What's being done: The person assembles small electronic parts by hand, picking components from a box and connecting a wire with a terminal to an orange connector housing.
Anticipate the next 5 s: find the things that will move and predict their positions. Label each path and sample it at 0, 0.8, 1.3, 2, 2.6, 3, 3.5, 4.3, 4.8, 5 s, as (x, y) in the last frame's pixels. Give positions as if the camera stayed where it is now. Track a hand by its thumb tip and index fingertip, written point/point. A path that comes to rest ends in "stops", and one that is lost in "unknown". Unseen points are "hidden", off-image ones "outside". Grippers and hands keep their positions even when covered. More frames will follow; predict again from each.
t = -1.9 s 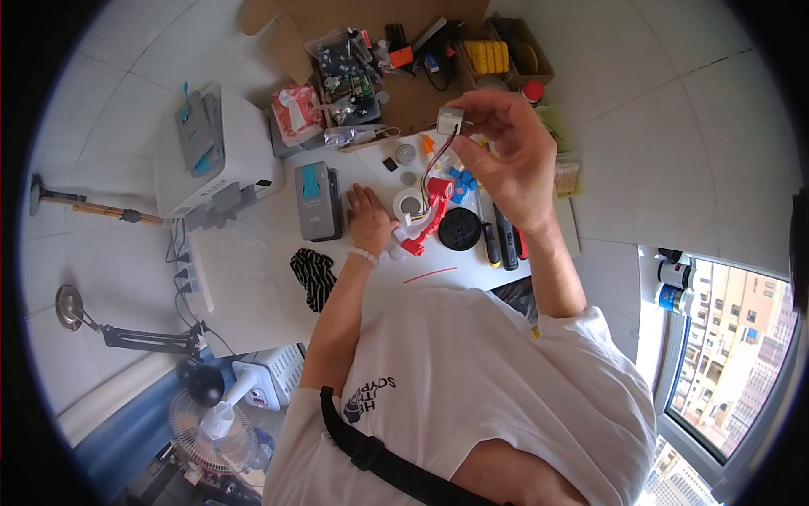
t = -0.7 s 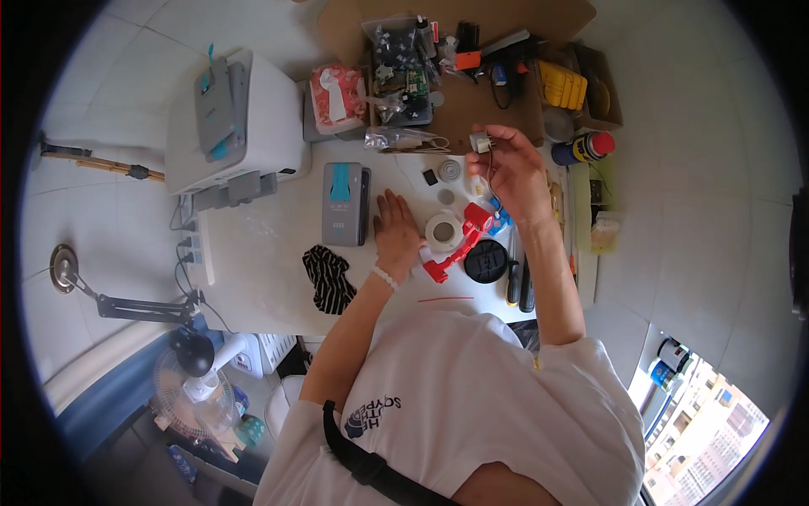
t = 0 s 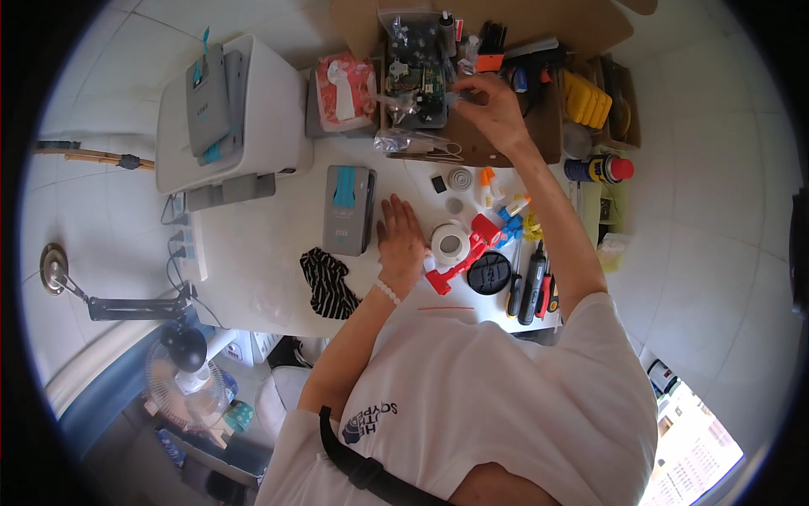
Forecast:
small silver motor with wires: (454, 91) (424, 77) (427, 80) (392, 83) (397, 70) stops
small black round part: hidden hidden (526, 146) (526, 146) (526, 146) (526, 146) (523, 143) (477, 111) (436, 100) (432, 99)
right hand: (459, 103)/(461, 84) (445, 88)/(431, 71) (443, 91)/(432, 75) (416, 98)/(401, 89) (415, 106)/(406, 99) (483, 176)/(478, 173) (534, 135)/(528, 131) (482, 122)/(478, 109) (441, 108)/(444, 96) (443, 114)/(439, 96)

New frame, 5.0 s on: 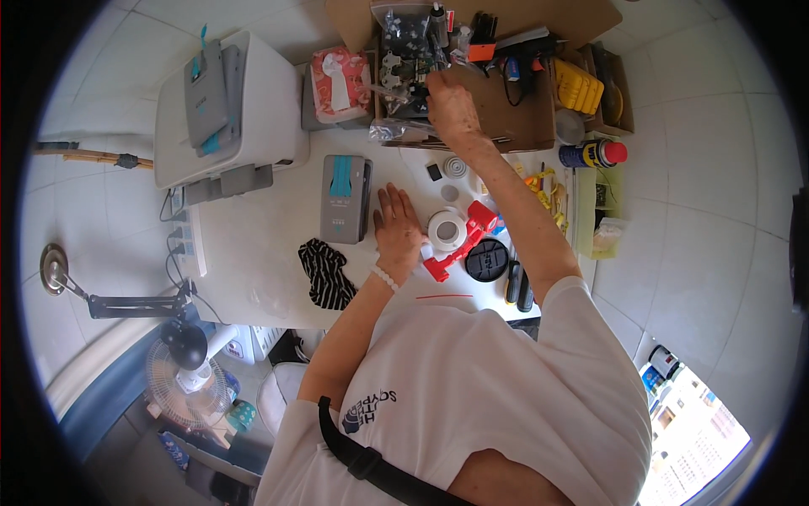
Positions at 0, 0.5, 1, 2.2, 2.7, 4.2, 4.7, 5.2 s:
bunch of short metal rods: hidden hidden hidden hidden hidden (525, 246) (519, 333) (485, 342)
right hand: (437, 103)/(432, 86) (437, 100)/(429, 87) (523, 123)/(516, 116) (499, 138)/(492, 130) (496, 137)/(491, 131) (524, 261)/(523, 257) (513, 341)/(514, 332) (480, 347)/(475, 342)

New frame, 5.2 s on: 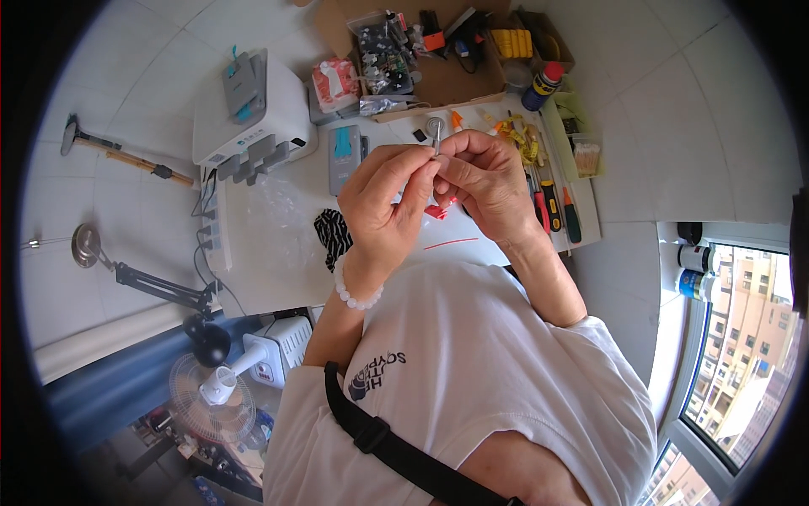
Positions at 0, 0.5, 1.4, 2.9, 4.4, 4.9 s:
bunch of short metal rods: (437, 142) (422, 136) (393, 134) (418, 163) (365, 156) (327, 171)
thin white wire: hidden hidden (450, 151) (422, 148) (365, 135) (345, 151)
left hand: (433, 164)/(430, 150) (421, 143)/(421, 139) (385, 126)/(393, 127) (411, 157)/(419, 157) (361, 155)/(367, 155) (320, 168)/(326, 165)
right hand: (439, 157)/(437, 159) (430, 157)/(433, 161) (460, 129)/(430, 127) (428, 162)/(432, 158) (458, 93)/(454, 94) (463, 91)/(461, 91)

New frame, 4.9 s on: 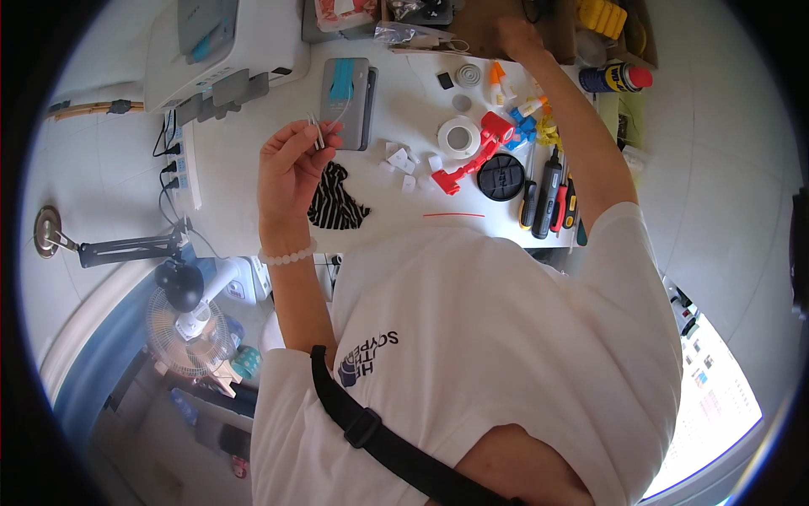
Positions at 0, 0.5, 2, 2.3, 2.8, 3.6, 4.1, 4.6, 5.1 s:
bunch of short metal rods: (317, 134) (273, 166) (320, 123) (322, 132) (322, 130) (312, 142) (293, 168) (317, 152) (303, 153)
thin white wire: (345, 108) (292, 136) (343, 103) (343, 111) (346, 108) (337, 118) (340, 122) (343, 127) (325, 126)
left hand: (308, 130)/(317, 126) (264, 162)/(275, 155) (310, 120)/(319, 114) (311, 124)/(319, 120) (314, 123)/(319, 122) (302, 138)/(308, 134) (284, 161)/(292, 156) (308, 145)/(317, 143) (292, 148)/(301, 142)
right hand: (507, 33)/(504, 31) (531, 65)/(524, 59) (488, 13)/(490, 13) (510, 36)/(513, 34) (503, 44)/(507, 45) (509, 45)/(506, 40) (532, 33)/(530, 35) (536, 38)/(537, 38) (526, 40)/(522, 36)

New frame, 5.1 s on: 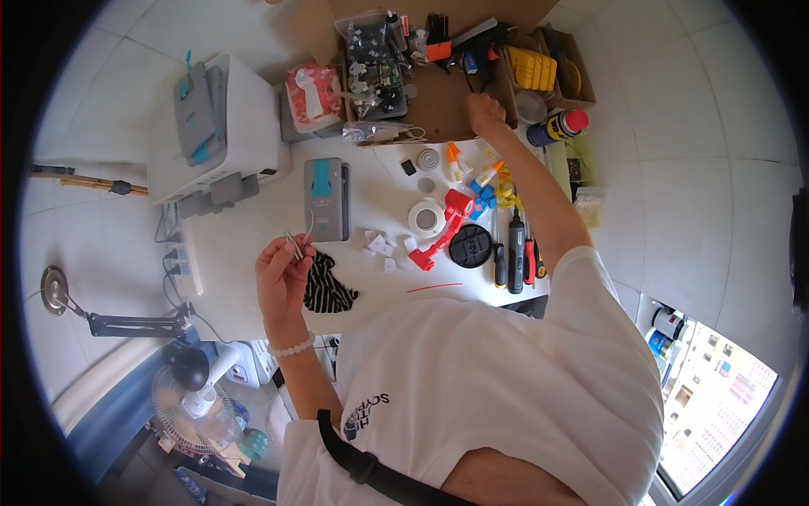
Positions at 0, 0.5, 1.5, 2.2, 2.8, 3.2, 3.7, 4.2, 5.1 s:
bunch of short metal rods: (295, 247) (301, 237) (341, 161) (361, 67) hidden hidden hidden (416, 140) (386, 190)
thin white wire: (311, 223) (316, 215) (351, 144) hidden hidden hidden hidden hidden hidden
left hand: (285, 243)/(292, 238) (293, 234)/(298, 232) (332, 158)/(336, 157) (363, 68)/(361, 64) (375, 70)/(374, 63) (376, 81)/(378, 77) (384, 82)/(383, 84) (413, 129)/(421, 132) (377, 195)/(386, 196)
right hand: (476, 112)/(472, 108) (466, 110)/(468, 110) (473, 143)/(472, 148) (463, 206)/(463, 211) (477, 206)/(478, 211) (478, 204)/(478, 209) (479, 197)/(480, 202) (467, 169)/(468, 170) (400, 204)/(394, 199)

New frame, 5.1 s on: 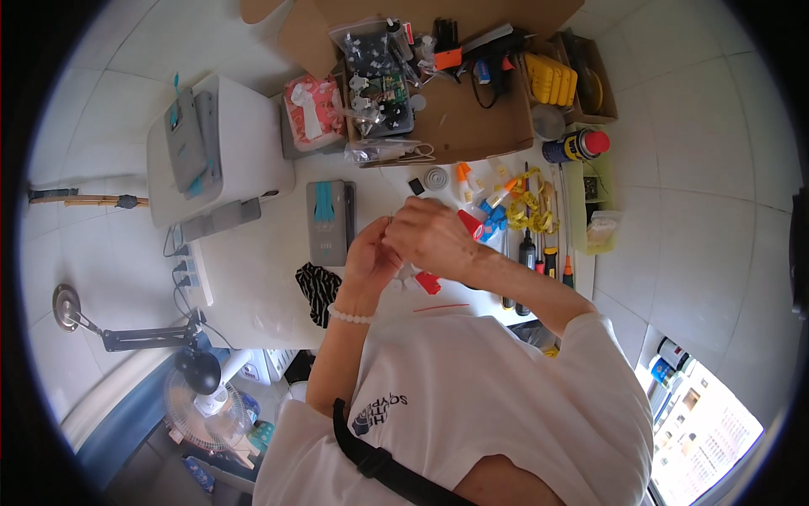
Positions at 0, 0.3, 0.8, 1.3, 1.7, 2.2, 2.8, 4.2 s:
bunch of short metal rods: (391, 214) (382, 229) (381, 228) (390, 192) (401, 187) (405, 190) (401, 191) (423, 118)
left hand: (382, 218)/(392, 220) (378, 217)/(386, 225) (377, 219)/(386, 227) (382, 190)/(401, 186) (388, 190)/(394, 192) (392, 194)/(402, 203) (396, 198)/(407, 210) (390, 187)/(391, 206)
right hand: (404, 234)/(398, 229) (454, 113)/(447, 105) (443, 98)/(441, 95) (423, 154)/(420, 151) (411, 178)/(401, 167) (411, 187)/(409, 181) (406, 189)/(402, 186) (428, 110)/(429, 112)

